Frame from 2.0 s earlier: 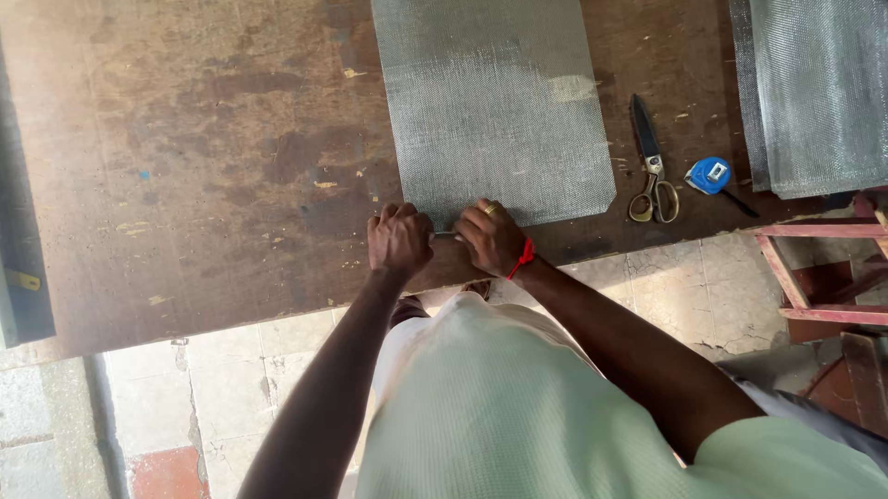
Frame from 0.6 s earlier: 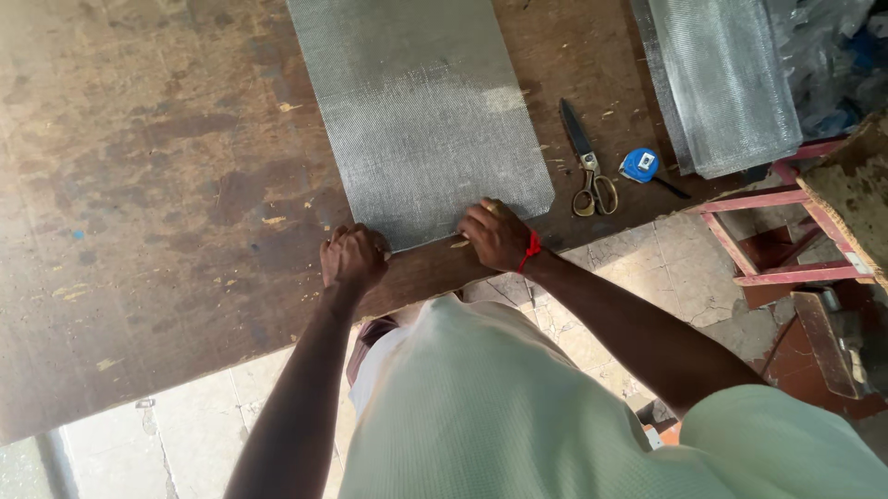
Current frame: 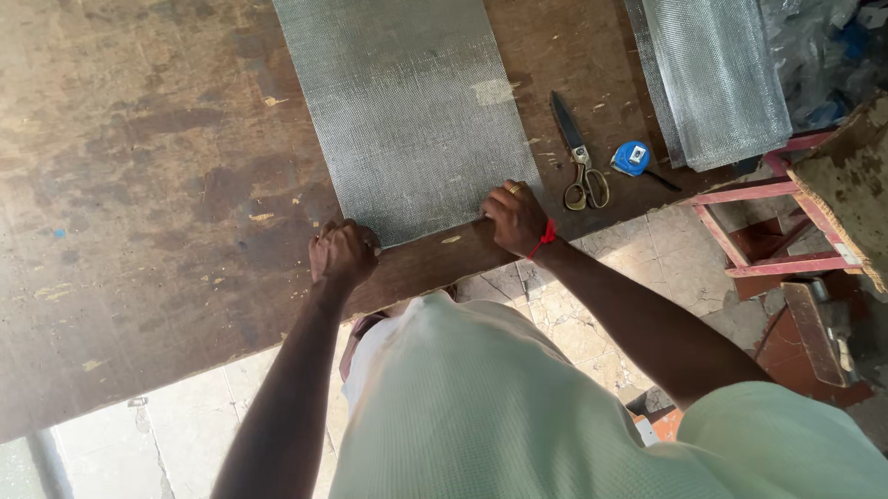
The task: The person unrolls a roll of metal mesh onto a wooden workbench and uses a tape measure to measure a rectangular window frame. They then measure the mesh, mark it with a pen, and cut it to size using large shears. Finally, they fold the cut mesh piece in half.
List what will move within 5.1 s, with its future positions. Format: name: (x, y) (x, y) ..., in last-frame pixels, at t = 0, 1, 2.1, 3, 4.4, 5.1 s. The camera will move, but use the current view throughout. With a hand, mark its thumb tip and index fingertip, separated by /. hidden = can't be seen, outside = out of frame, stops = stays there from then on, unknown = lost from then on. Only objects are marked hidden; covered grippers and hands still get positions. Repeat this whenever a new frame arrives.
cut rectangular metal mesh sheet: (400, 90) (386, 81) (399, 91) outside (210, 117) (213, 123)
left hand: (372, 250)/(376, 247) (367, 247)/(370, 246) (352, 252)/(357, 249) (339, 263)/(332, 239) (183, 338)/(168, 326) (160, 343)/(160, 343)
right hand: (496, 213)/(490, 214) (519, 203)/(517, 201) (526, 197)/(524, 193) (507, 205)/(507, 202) (207, 322)/(179, 308) (191, 325)/(188, 319)

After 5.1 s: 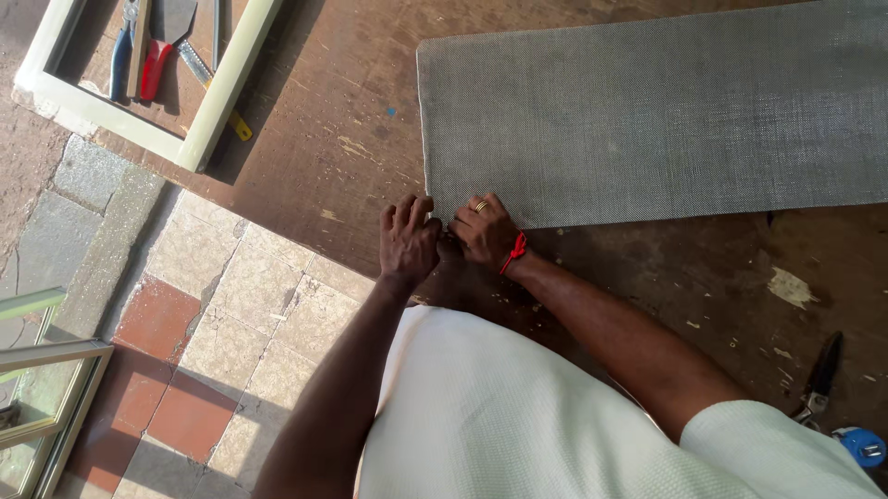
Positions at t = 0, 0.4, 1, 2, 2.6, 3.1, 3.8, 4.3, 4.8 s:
cut rectangular metal mesh sheet: (659, 121) (669, 121) (670, 118) (670, 117) (682, 116) (674, 122) (606, 143) stops
left hand: (434, 228)/(433, 227) (440, 229)/(438, 220) (432, 235)/(432, 222) (433, 238)/(436, 230) (436, 234)/(440, 228) (440, 233)/(442, 228) (454, 244)/(460, 238) (451, 236)/(460, 235) (455, 234)/(460, 234)
right hand: (457, 231)/(458, 225) (456, 230)/(459, 221) (472, 226)/(471, 224) (498, 223)/(500, 223) (530, 223)/(530, 220) (558, 219)/(556, 220) (494, 236)/(496, 234) (514, 240)/(513, 237) (537, 234)/(538, 232)

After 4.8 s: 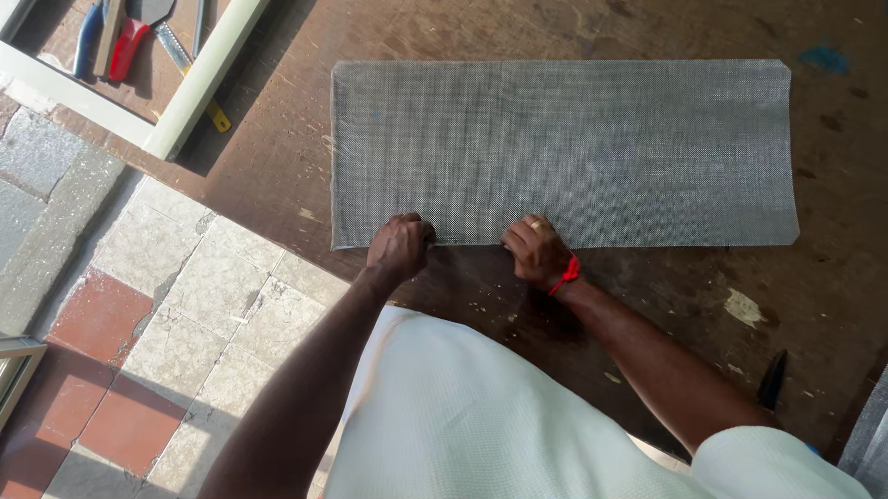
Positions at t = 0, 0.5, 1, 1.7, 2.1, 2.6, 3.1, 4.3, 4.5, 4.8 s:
cut rectangular metal mesh sheet: (563, 154) (566, 150) (561, 153) (553, 150) (560, 152) (497, 163) (488, 158) (496, 163) (510, 164) (511, 169)
left hand: (424, 240)/(430, 240) (425, 243)/(430, 244) (424, 238)/(429, 240) (420, 237)/(424, 239) (421, 237)/(424, 236) (460, 245)/(464, 242) (460, 245)/(460, 243) (467, 243)/(468, 242) (466, 245)/(467, 245) (465, 236)/(459, 229)
right hand: (504, 240)/(505, 238) (528, 238)/(531, 240) (547, 240)/(544, 236) (568, 237)/(567, 235) (575, 236)/(575, 237) (503, 252)/(506, 248) (523, 253)/(524, 255) (579, 272)/(579, 266) (595, 267)/(592, 268) (599, 275)/(594, 276)

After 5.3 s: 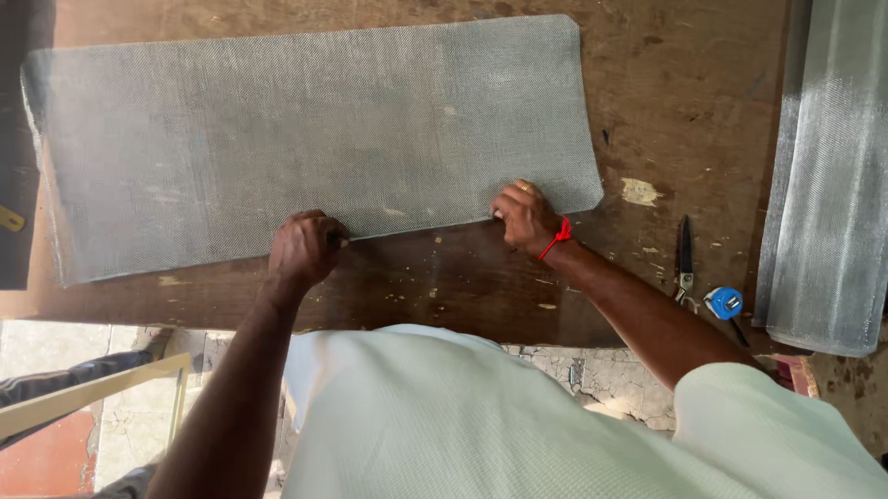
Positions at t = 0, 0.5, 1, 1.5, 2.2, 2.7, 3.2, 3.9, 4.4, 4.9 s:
cut rectangular metal mesh sheet: (319, 141) (324, 144) (321, 140) (318, 140) (316, 139) (318, 137) (330, 121) (373, 118) (342, 9) (333, 51)
left hand: (346, 239)/(345, 236) (346, 236)/(346, 234) (345, 235)/(345, 236) (344, 236)/(345, 235) (339, 234)/(342, 232) (338, 230)/(340, 230) (317, 216)/(322, 220) (320, 207)/(323, 185) (368, 281)/(370, 233) (324, 258)/(325, 222)
right hand: (506, 214)/(504, 214) (527, 222)/(522, 219) (552, 217)/(547, 214) (569, 219)/(564, 217) (585, 220)/(581, 216) (591, 220)/(587, 213) (578, 224)/(575, 209) (567, 269)/(553, 245) (404, 263)/(395, 232) (350, 261)/(333, 212)

